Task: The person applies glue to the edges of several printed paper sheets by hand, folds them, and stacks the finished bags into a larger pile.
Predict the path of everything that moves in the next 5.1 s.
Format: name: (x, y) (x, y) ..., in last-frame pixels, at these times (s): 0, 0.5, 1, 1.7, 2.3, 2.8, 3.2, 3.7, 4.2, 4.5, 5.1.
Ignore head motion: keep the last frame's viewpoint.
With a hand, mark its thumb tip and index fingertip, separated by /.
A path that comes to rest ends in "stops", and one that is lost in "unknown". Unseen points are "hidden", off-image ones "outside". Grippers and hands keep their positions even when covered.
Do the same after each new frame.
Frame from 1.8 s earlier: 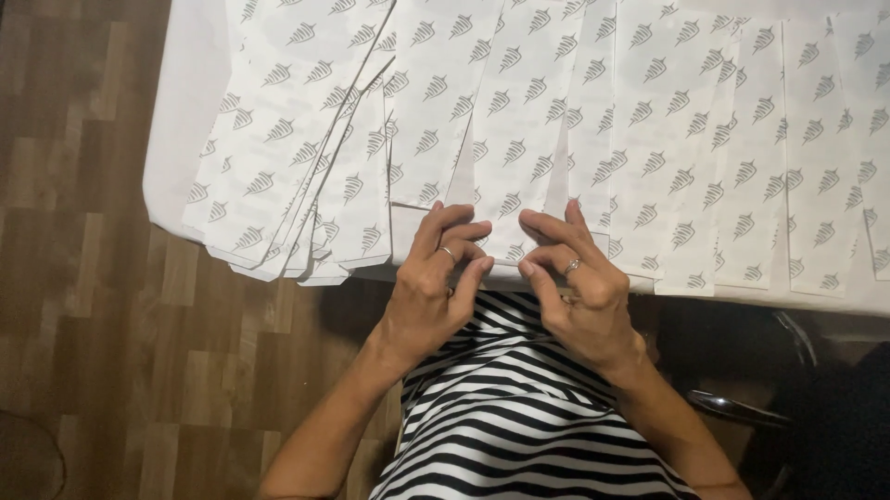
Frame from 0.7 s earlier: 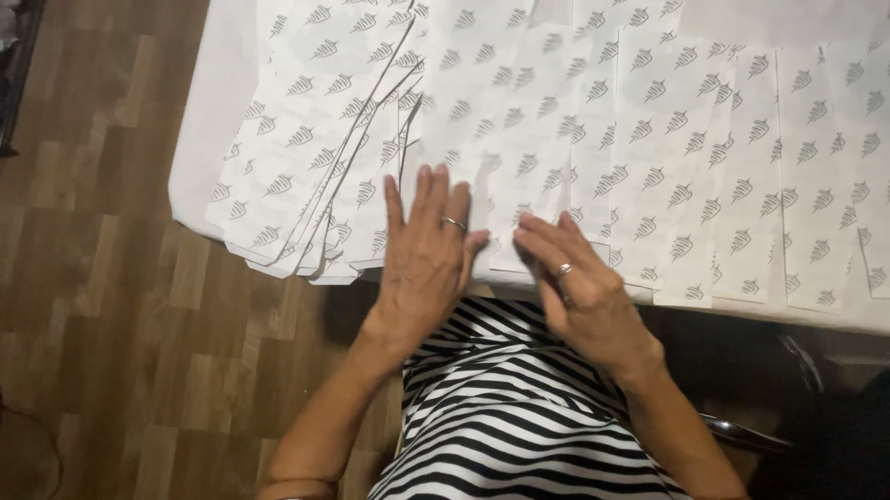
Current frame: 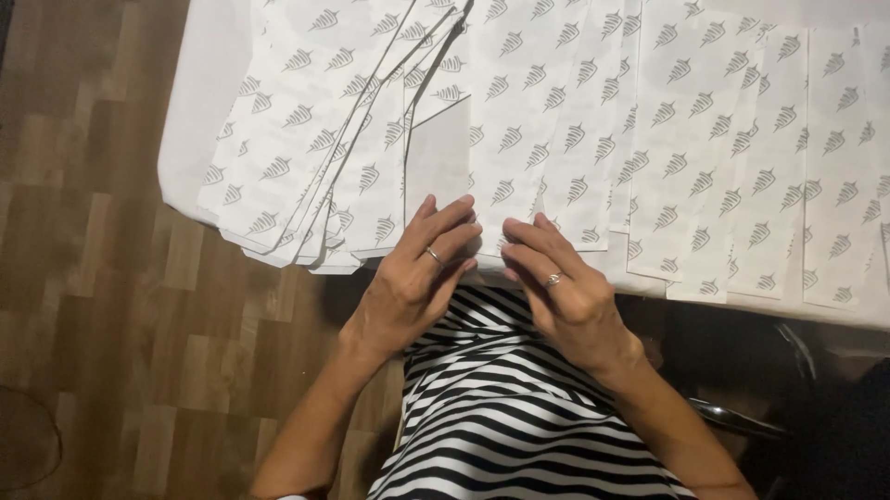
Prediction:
printed white paper bag: (512, 128) (508, 135) (506, 130) (512, 121) (513, 121) (569, 93) (608, 104) hidden hidden hidden hidden
thin stack of folded printed paper bags: (737, 160) (737, 160) (737, 160) (737, 160) (737, 160) (748, 150) (734, 138) (773, 160) stops
round dark brown cloth pad: hidden hidden hidden hidden (632, 328) (632, 328) (632, 328) (632, 328) (644, 328) (636, 323) (818, 388)
left hand: (483, 263)/(487, 229) (478, 255)/(474, 254) (474, 244)/(468, 242) (472, 236)/(459, 213) (474, 208)/(470, 183) (636, 189)/(558, 101) (695, 170)/(608, 93) (624, 242)/(608, 156) (615, 343)/(611, 336) (592, 337)/(591, 336) (697, 367)/(718, 380)
right hand: (500, 267)/(496, 249) (515, 255)/(513, 256) (489, 248)/(509, 239) (515, 247)/(515, 239) (762, 225)/(850, 175) outside (814, 190)/outside (756, 275)/(823, 225) (629, 346)/(653, 350) (624, 341)/(634, 344) (792, 424)/(797, 410)

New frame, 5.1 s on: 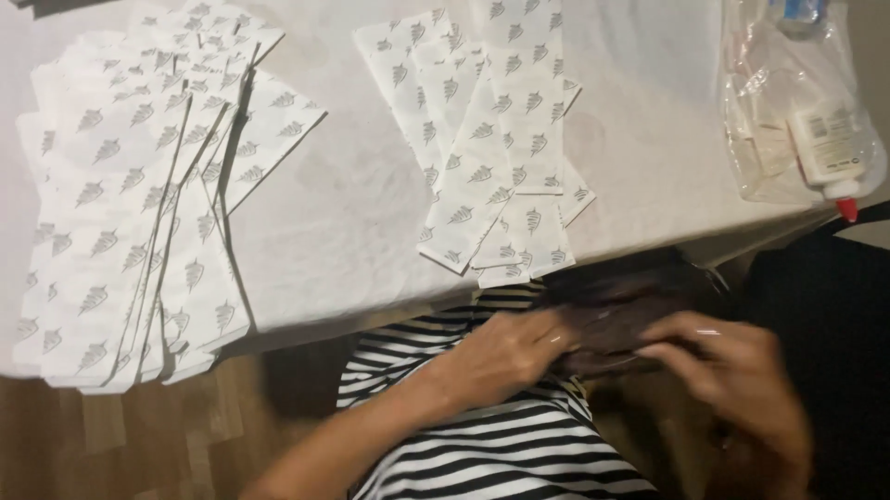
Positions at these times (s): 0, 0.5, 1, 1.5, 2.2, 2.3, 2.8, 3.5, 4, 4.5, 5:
thin stack of folded printed paper bags: (494, 146) (494, 146) (457, 133) (475, 144) (366, 172) (382, 172) (444, 190) (444, 185) (441, 192) (432, 220) (468, 90)
round dark brown cloth pad: (623, 312) (654, 132) (660, 124) stops
left hand: (547, 331)/(564, 336) (545, 107)/(486, 130) (470, 131)/(411, 106) (503, 175)/(466, 137) (314, 198)/(200, 109) (342, 200)/(247, 114) (387, 193)/(323, 124) (385, 203)/(315, 137) (377, 199)/(320, 143) (347, 206)/(302, 147) (75, 177)/(28, 218)
right hand: (647, 347)/(645, 334) (697, 157)/(713, 122) (483, 134)/(525, 117) (474, 127)/(531, 113) (466, 170)/(446, 121) (489, 172)/(456, 125) (551, 169)/(570, 93) (594, 169)/(614, 127) (594, 192)/(587, 138) (564, 210)/(579, 197) (557, 151)/(577, 135)

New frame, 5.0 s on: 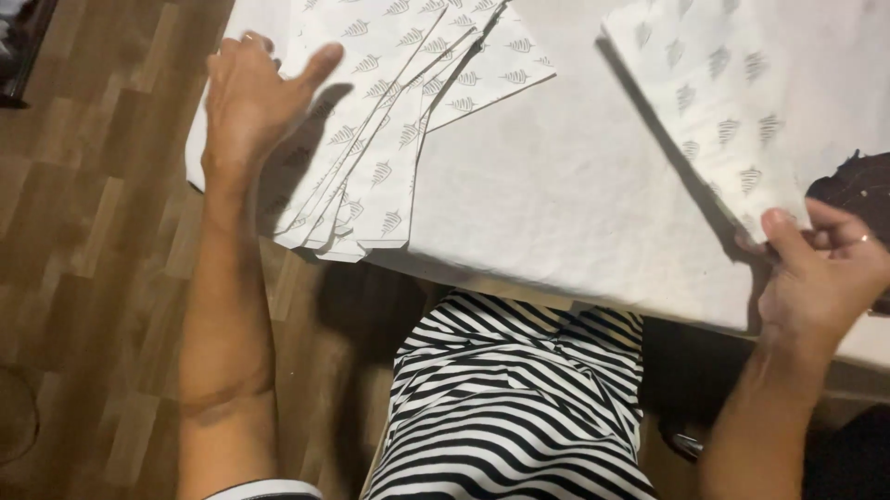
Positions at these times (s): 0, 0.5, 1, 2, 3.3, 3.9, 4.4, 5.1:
thin stack of folded printed paper bags: (709, 111) (752, 137) stops
thick pile of open-flap printed paper bags: (355, 104) (355, 105) (421, 96) (523, 108) (451, 102) (459, 128) (543, 135) (572, 14)
left hand: (340, 47)/(277, 66) (359, 32)/(279, 30) (406, 87)/(375, 104) (380, 37)/(404, 67) (361, 133)/(304, 66) (234, 116)/outside (528, 180)/(527, 35) (570, 49)/outside
right hand: (770, 212)/(803, 205) (482, 177)/(508, 175) (442, 91)/(517, 62) (497, 78)/(510, 64) (604, 158)/(584, 106) (567, 179)/(545, 114) (602, 139)/(577, 131) (594, 59)/(597, 8)

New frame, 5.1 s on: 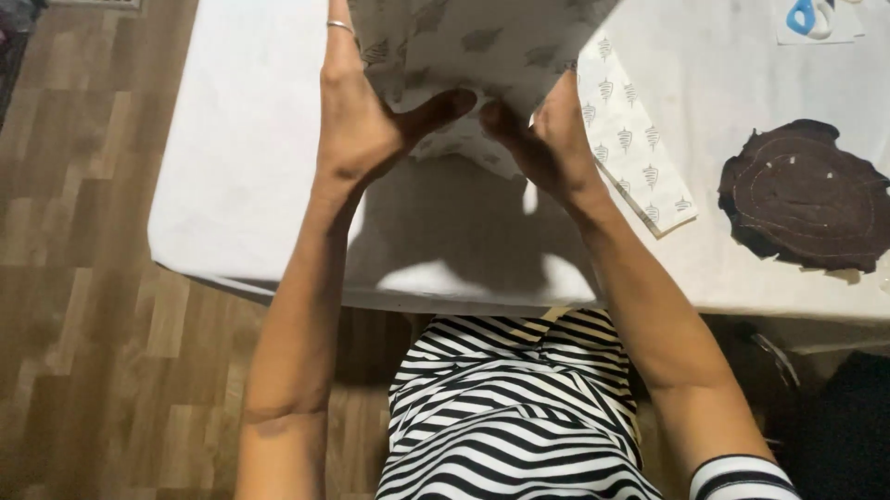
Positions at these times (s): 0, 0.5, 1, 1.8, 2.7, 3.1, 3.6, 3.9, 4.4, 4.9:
thick pile of open-flap printed paper bags: (466, 62) (455, 53) (490, 59) (499, 30) outside outside outside outside outside outside
left hand: (471, 91)/outside (483, 89)/(421, 2) (507, 85)/outside (523, 102)/outside (540, 57)/outside (528, 75)/outside (502, 45)/outside (503, 70)/outside (544, 107)/outside (545, 103)/outside
right hand: (486, 99)/(488, 54) (482, 113)/(481, 19) (532, 63)/outside (530, 54)/outside (404, 29)/outside outside (494, 61)/outside (527, 37)/outside (534, 122)/(556, 16) (541, 129)/outside

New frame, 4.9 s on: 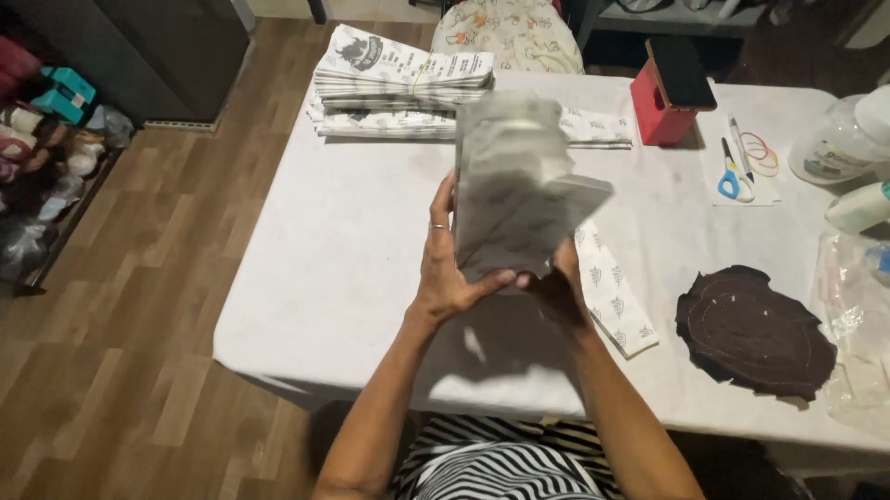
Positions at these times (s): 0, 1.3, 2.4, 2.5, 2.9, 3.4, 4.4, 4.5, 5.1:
thick pile of open-flap printed paper bags: (517, 201) (520, 204) (520, 202) (518, 201) (517, 195) (515, 197) (514, 186) (529, 200) (544, 188)
left hand: (519, 284)/(453, 177) (529, 269)/(454, 173) (524, 259)/(455, 169) (524, 258)/(454, 168) (530, 274)/(457, 167) (517, 270)/(462, 180) (515, 264)/(474, 199) (506, 279)/(469, 195) (527, 265)/(477, 176)
right hand: (519, 295)/(550, 203) (591, 217)/(604, 122) (580, 196)/(622, 149) (609, 210)/(626, 133) (536, 278)/(558, 184) (537, 252)/(549, 230) (599, 233)/(628, 221) (582, 241)/(598, 241) (500, 270)/(527, 233)

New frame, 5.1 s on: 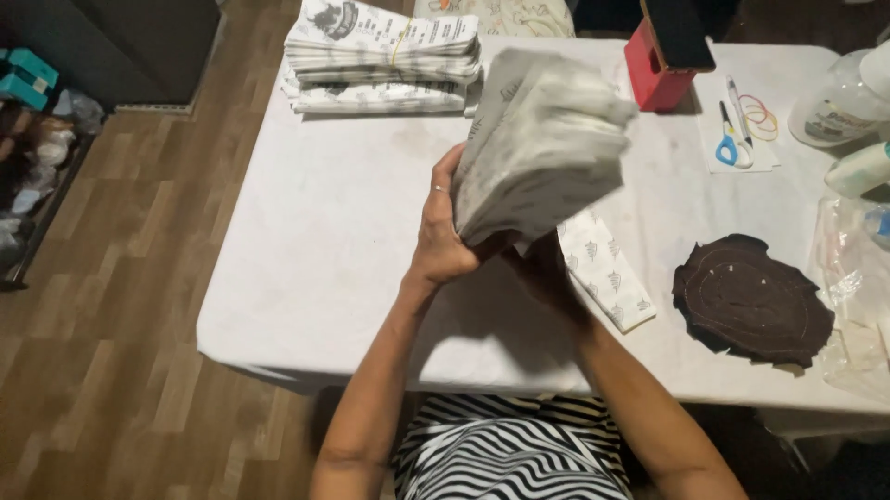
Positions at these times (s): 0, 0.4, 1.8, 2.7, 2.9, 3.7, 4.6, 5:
thick pile of open-flap printed paper bags: (535, 153) (478, 156) (477, 135) (489, 157) (489, 152) (473, 143) (481, 137) (491, 145)
left hand: (519, 236)/(462, 142) (494, 246)/(451, 150) (483, 200)/(437, 138) (483, 198)/(445, 149) (475, 187)/(453, 149) (467, 215)/(446, 150) (495, 214)/(442, 140) (492, 204)/(438, 139)
right hand: (491, 243)/(519, 202) (449, 264)/(490, 186) unknown

